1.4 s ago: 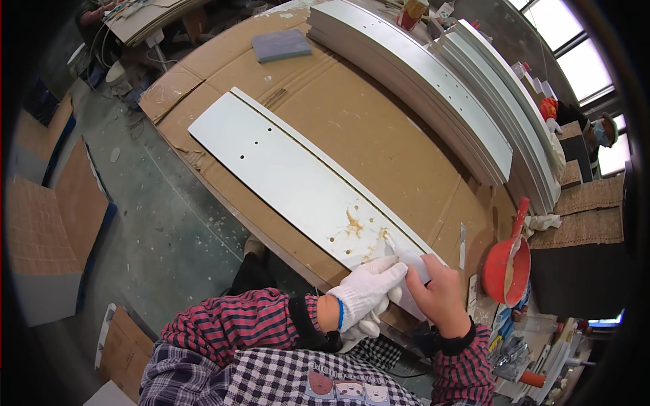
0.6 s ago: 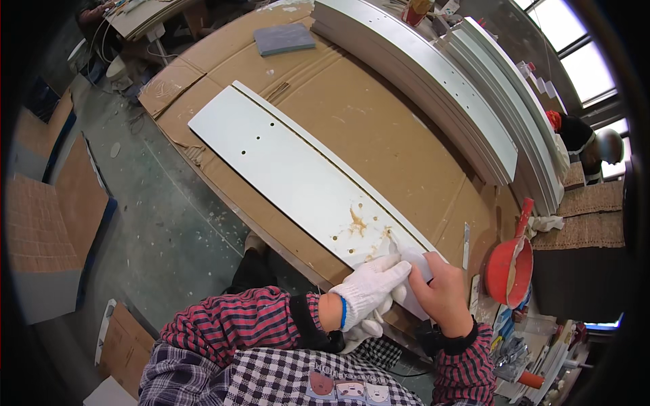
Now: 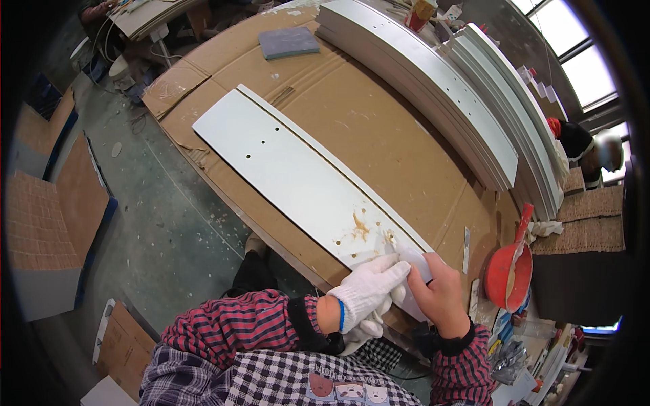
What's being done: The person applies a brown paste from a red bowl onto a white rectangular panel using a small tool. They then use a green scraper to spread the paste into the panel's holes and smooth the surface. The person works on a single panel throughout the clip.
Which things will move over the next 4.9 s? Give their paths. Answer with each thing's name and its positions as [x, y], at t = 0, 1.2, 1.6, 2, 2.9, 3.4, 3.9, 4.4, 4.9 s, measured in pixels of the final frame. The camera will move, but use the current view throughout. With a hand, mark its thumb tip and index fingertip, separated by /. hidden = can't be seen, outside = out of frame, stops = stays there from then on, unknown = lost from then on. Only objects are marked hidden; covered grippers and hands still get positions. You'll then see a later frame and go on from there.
small white glue bottle: [413, 261] [406, 252] [404, 245] [395, 237] [393, 236] [396, 238] [394, 237] [406, 248] [419, 270]
white cloth rag: [370, 325] [365, 323] [363, 320] [359, 319] [360, 319] [362, 320] [361, 319] [364, 322] [369, 341]
left hand: [404, 262]/[407, 275] [398, 255]/[400, 272] [395, 244]/[398, 264] [386, 237]/[389, 257] [385, 235]/[387, 259] [388, 239]/[391, 260] [386, 237]/[389, 259] [396, 250]/[399, 267] [412, 278]/[415, 286]
right hand: [408, 269]/[417, 265] [402, 262]/[413, 261] [399, 255]/[411, 253] [391, 247]/[406, 249] [388, 246]/[404, 247] [392, 249]/[405, 250] [391, 247]/[405, 249] [398, 258]/[406, 248] [413, 281]/[421, 271]

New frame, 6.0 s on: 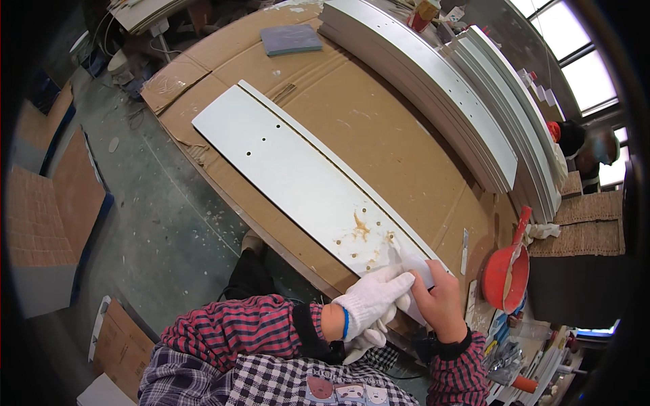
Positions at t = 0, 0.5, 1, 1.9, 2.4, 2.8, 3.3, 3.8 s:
small white glue bottle: [415, 267] [396, 282] [385, 283] [394, 295] [400, 302] [520, 285] [512, 271] [512, 271]
white cloth rag: [368, 339] [353, 345] [347, 345] [348, 349] [338, 339] [283, 326] [256, 309] [266, 280]
left hand: [409, 271]/[409, 284] [387, 287]/[391, 295] [378, 288]/[382, 300] [386, 300]/[389, 306] [377, 307]/[379, 300] [303, 275]/[313, 266] [258, 255]/[268, 248] [282, 229]/[287, 214]
right hand: [409, 275]/[417, 268] [390, 293]/[397, 279] [381, 295]/[389, 282] [389, 305]/[396, 291] [389, 308]/[395, 295] [508, 287]/[511, 285] [505, 291]/[508, 294] [416, 274]/[411, 263]

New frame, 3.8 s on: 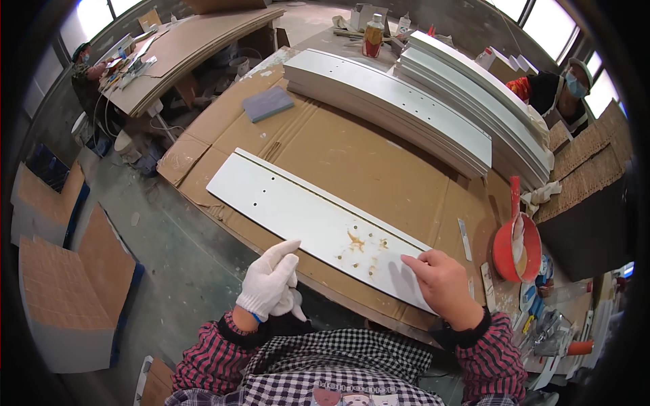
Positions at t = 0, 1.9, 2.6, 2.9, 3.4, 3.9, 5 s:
right hand: [418, 271]/[410, 262] [383, 254]/[365, 240] [382, 247]/[370, 233] [379, 250]/[365, 234] [378, 257]/[362, 241] [378, 247]/[364, 232] [371, 273]/[354, 257]

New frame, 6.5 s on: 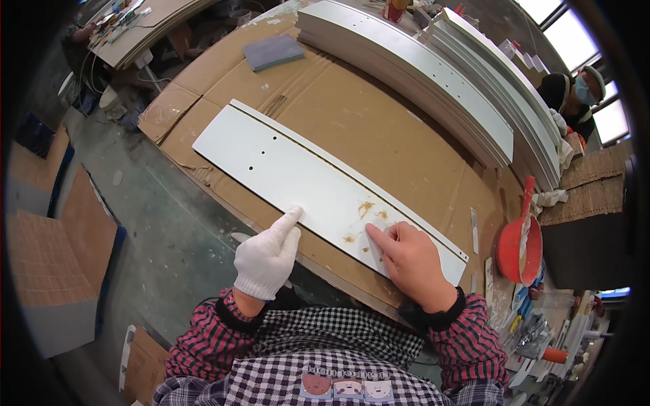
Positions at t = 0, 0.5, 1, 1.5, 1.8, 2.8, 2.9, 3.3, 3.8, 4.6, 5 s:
white cloth rag: hidden hidden hidden hidden hidden [284, 281] [280, 294] [320, 323] [270, 287] [281, 279] [285, 281]
left hand: [291, 232]/[292, 212] [291, 232]/[292, 211] [291, 233]/[292, 213] [290, 232]/[291, 212] [289, 233]/[289, 212] [288, 236]/[289, 219] [289, 240]/[292, 225] [323, 255]/[333, 243] [288, 227]/[289, 210] stops
right hand: [387, 251]/[370, 232] [386, 269]/[371, 249] [408, 269]/[394, 247] [401, 279]/[388, 259] [396, 286]/[383, 267] [363, 295]/[353, 280] [353, 306]/[345, 291] [348, 321]/[353, 315] [488, 252]/[489, 252] [513, 264]/[515, 263] [518, 261]/[521, 262]

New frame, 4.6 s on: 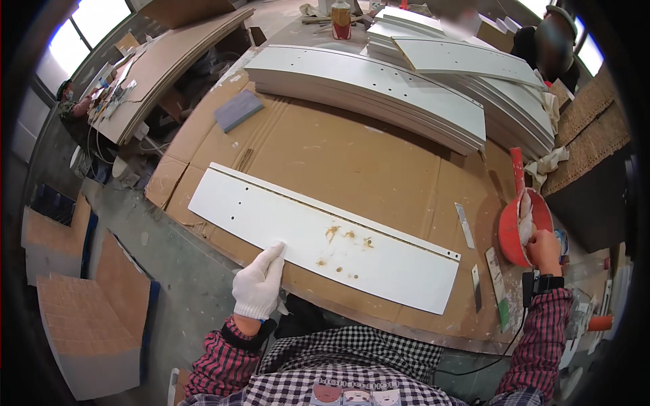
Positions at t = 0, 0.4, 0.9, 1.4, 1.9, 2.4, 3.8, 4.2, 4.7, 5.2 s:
right hand: [528, 245]/[531, 243] [533, 240]/[536, 240] [435, 262]/[436, 257] [388, 275]/[386, 270] [386, 250]/[385, 247] [385, 247]/[383, 243] [403, 258]/[383, 242] [399, 258]/[381, 242] [393, 267]/[374, 253] [392, 260]/[374, 244]

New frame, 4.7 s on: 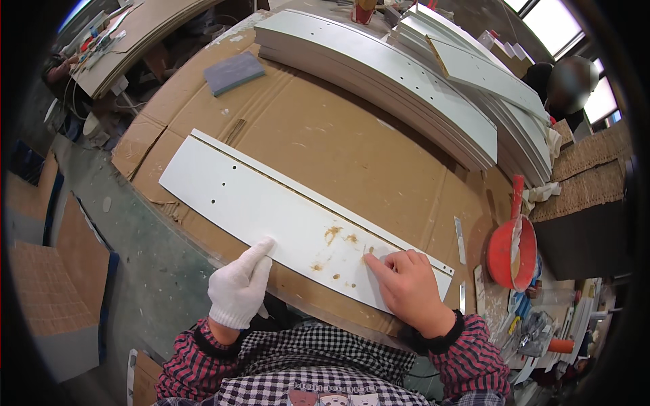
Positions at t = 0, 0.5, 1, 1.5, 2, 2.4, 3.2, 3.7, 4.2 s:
green-tipped metal scraper: [479, 292] [479, 292] [479, 292] [479, 292] [479, 292] [479, 292] [476, 301] [364, 378] [360, 383]
white cloth rag: [262, 310] [261, 309] [263, 309] [263, 310] [263, 307] [261, 307] [271, 365] [308, 365] [315, 365]
left hand: [264, 261]/[265, 243] [265, 259]/[266, 240] [265, 260]/[266, 243] [265, 260]/[265, 243] [263, 259]/[264, 242] [255, 267]/[258, 249] [298, 332]/[301, 309] [355, 326]/[355, 318] [343, 301]/[351, 321]
right hand: [387, 276]/[369, 259] [387, 268]/[371, 249] [389, 269]/[373, 250] [388, 286]/[373, 266] [401, 276]/[391, 255] [367, 317]/[376, 314] [471, 308]/[476, 304] [356, 341]/[355, 331] [361, 336]/[352, 325]

